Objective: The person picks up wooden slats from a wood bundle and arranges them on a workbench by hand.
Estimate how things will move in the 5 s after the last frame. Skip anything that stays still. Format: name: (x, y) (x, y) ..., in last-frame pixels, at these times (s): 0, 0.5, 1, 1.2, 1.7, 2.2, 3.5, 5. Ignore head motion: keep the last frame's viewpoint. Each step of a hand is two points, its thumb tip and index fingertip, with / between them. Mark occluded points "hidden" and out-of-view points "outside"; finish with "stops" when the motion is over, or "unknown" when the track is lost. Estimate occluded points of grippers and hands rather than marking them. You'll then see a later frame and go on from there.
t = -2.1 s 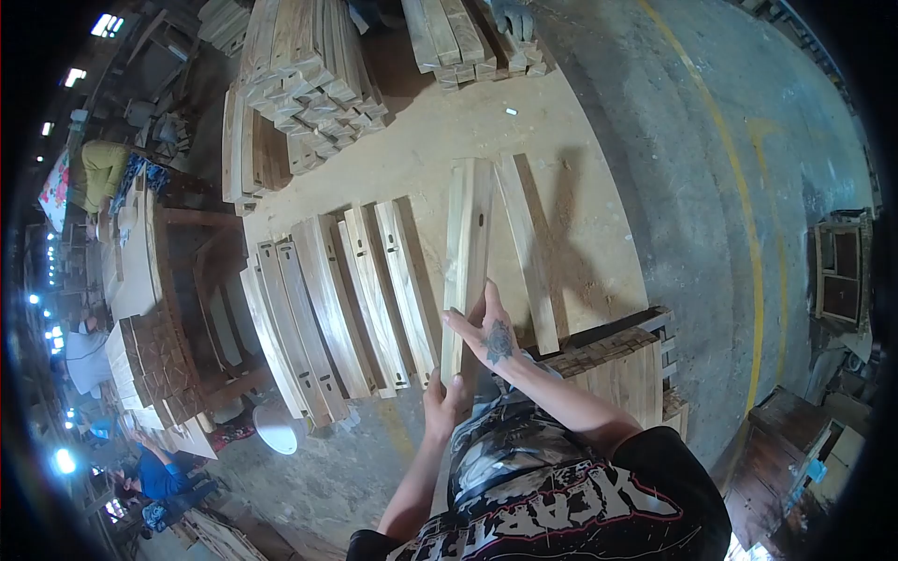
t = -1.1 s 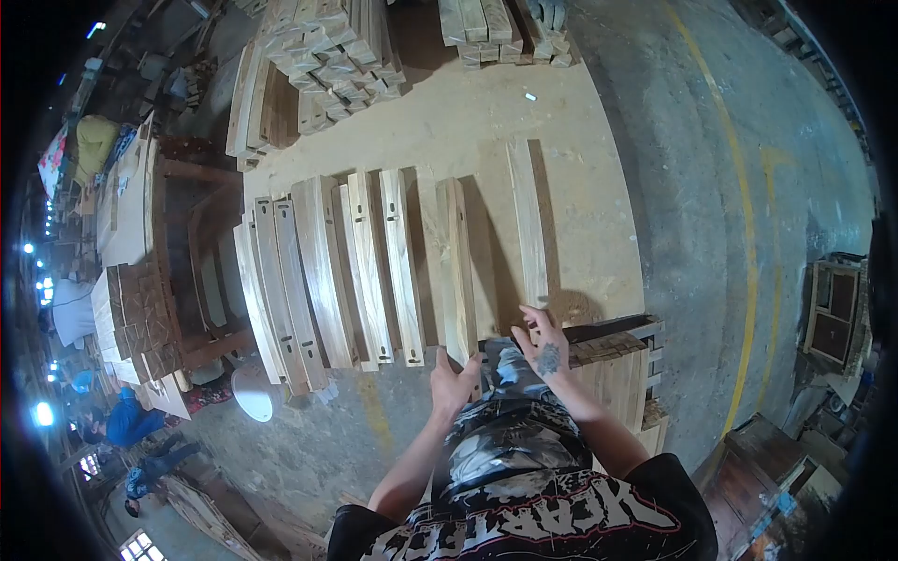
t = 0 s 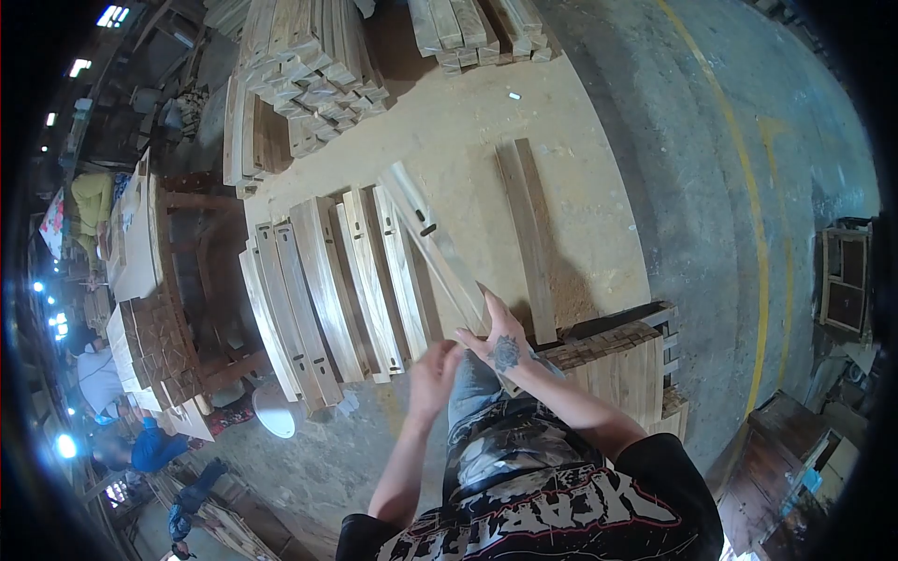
pale mortised wooden slat: (449, 273) (535, 263) (618, 301) (614, 301) (516, 258) (499, 251) (510, 274) (449, 288)
pale mortised wooden slat: (529, 238) (529, 238) (524, 234) (514, 240) (456, 281) (469, 284) (458, 288) (414, 275)
left hand: (455, 348)/(453, 348) (498, 334)/(493, 333) (559, 302)/(527, 292) (527, 307)/(523, 305) (432, 342)/(474, 351) (453, 348)/(507, 362) (449, 350)/(485, 359) (447, 332)/(426, 322)
right hand: (460, 332)/(482, 282) (517, 303)/(542, 276) (599, 332)/(615, 311) (594, 336)/(614, 314) (513, 292)/(539, 258) (482, 277)/(452, 293) (526, 335)/(514, 330) (464, 392)/(465, 353)

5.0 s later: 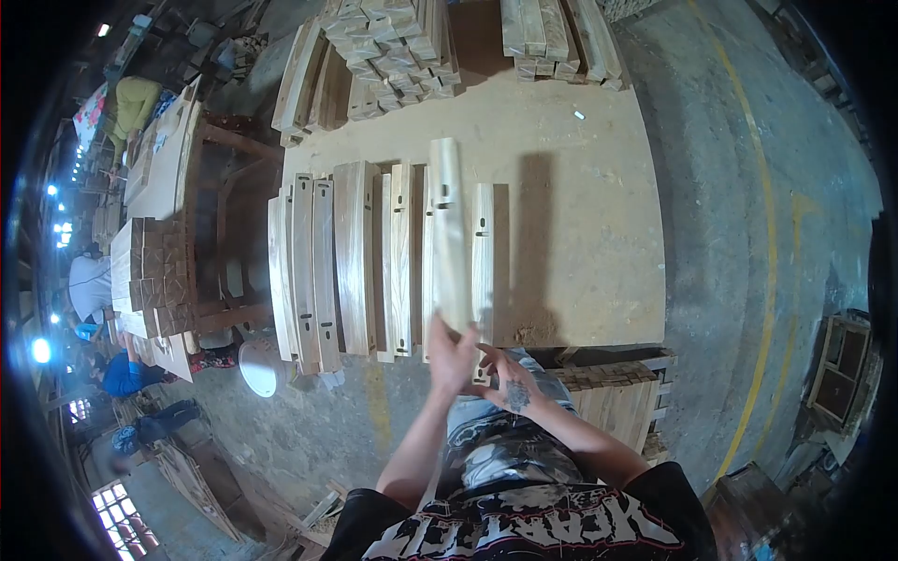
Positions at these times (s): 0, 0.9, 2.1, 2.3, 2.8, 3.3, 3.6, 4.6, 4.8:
pale mortised wooden slat: (450, 259) (381, 261) (384, 273) stops
pale mortised wooden slat: (428, 266) (428, 266) (467, 289) (468, 291) (461, 288) (458, 289) (461, 288) (454, 284) (448, 287)
left hand: (474, 322)/(454, 308) (385, 309)/(370, 311) (448, 352)/(478, 364) (449, 353)/(473, 365) (464, 354)/(475, 358) (466, 359)/(469, 364) (469, 357)/(462, 356) (481, 371)/(455, 349) (475, 372)/(458, 347)
right hand: (473, 388)/(482, 349) (510, 370)/(516, 349) (503, 356)/(495, 366) (507, 355)/(498, 362) (504, 359)/(504, 357) (512, 357)/(504, 359) (507, 356)/(508, 354) (498, 377)/(518, 350) (493, 378)/(511, 346)

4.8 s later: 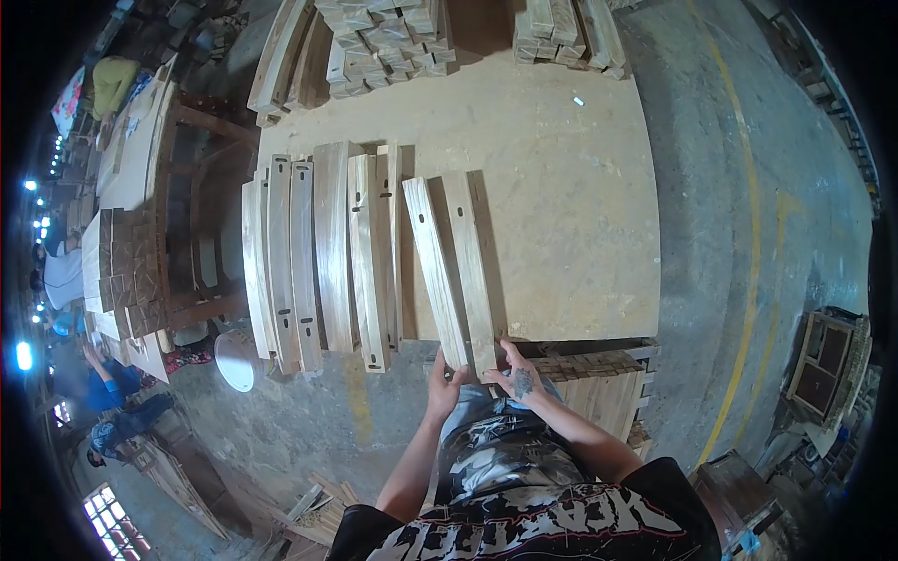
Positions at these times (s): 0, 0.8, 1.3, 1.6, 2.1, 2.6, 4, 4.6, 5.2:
pale mortised wooden slat: (436, 278) (449, 278) (443, 281) (440, 285) (232, 386) (154, 448) hidden hidden hidden
left hand: (467, 369)/(448, 342) (471, 375)/(452, 343) (468, 373)/(453, 337) (444, 365)/(432, 310) (285, 448)/(247, 404) (170, 456)/(163, 438) (109, 329)/(97, 347) (234, 307)/(212, 283) (477, 362)/(478, 330)
right hand: (486, 374)/(504, 340) (451, 296)/(490, 259) (440, 302)/(490, 260) (429, 327)/(467, 260) (473, 326)/(472, 293) (457, 311)/(461, 288) (394, 411)/(413, 401) (458, 441)/(472, 437) (589, 408)/(588, 402)

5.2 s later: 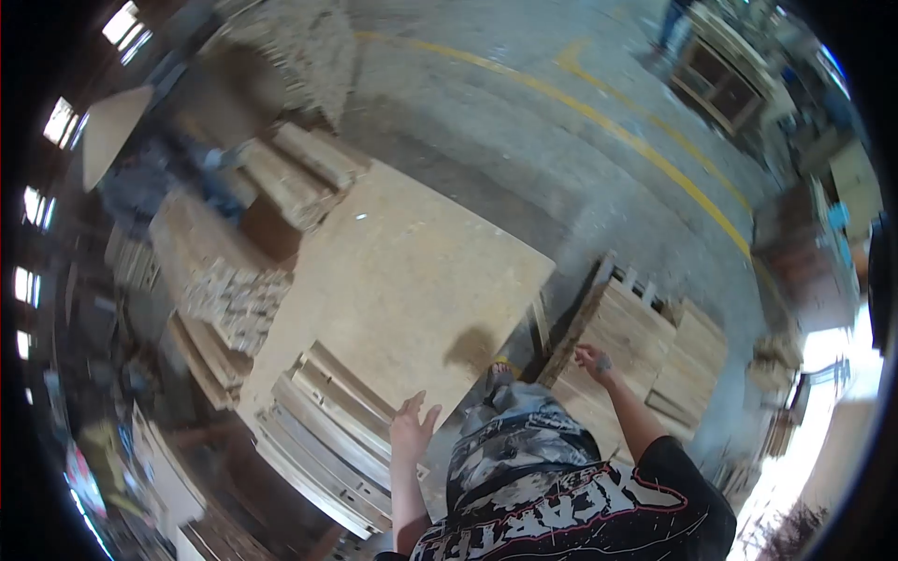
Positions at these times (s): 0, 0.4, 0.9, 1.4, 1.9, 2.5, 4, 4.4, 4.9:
left hand: (438, 408)/(422, 393) (433, 326)/(426, 319) (539, 265)/(533, 242) (532, 262)/(517, 247) (501, 251)/(498, 250) (466, 216)/(448, 220) (509, 74)/(519, 87) (476, 76)/(471, 85) (424, 7)/(418, 14)
right hand: (576, 350)/(576, 348) (609, 402)/(613, 403) (656, 258)/(655, 257) (656, 369)/(657, 376) (654, 298)/(653, 306) (632, 160)/(633, 164) (586, 97)/(588, 104) (535, 33)/(537, 39) (512, 27)/(516, 32)

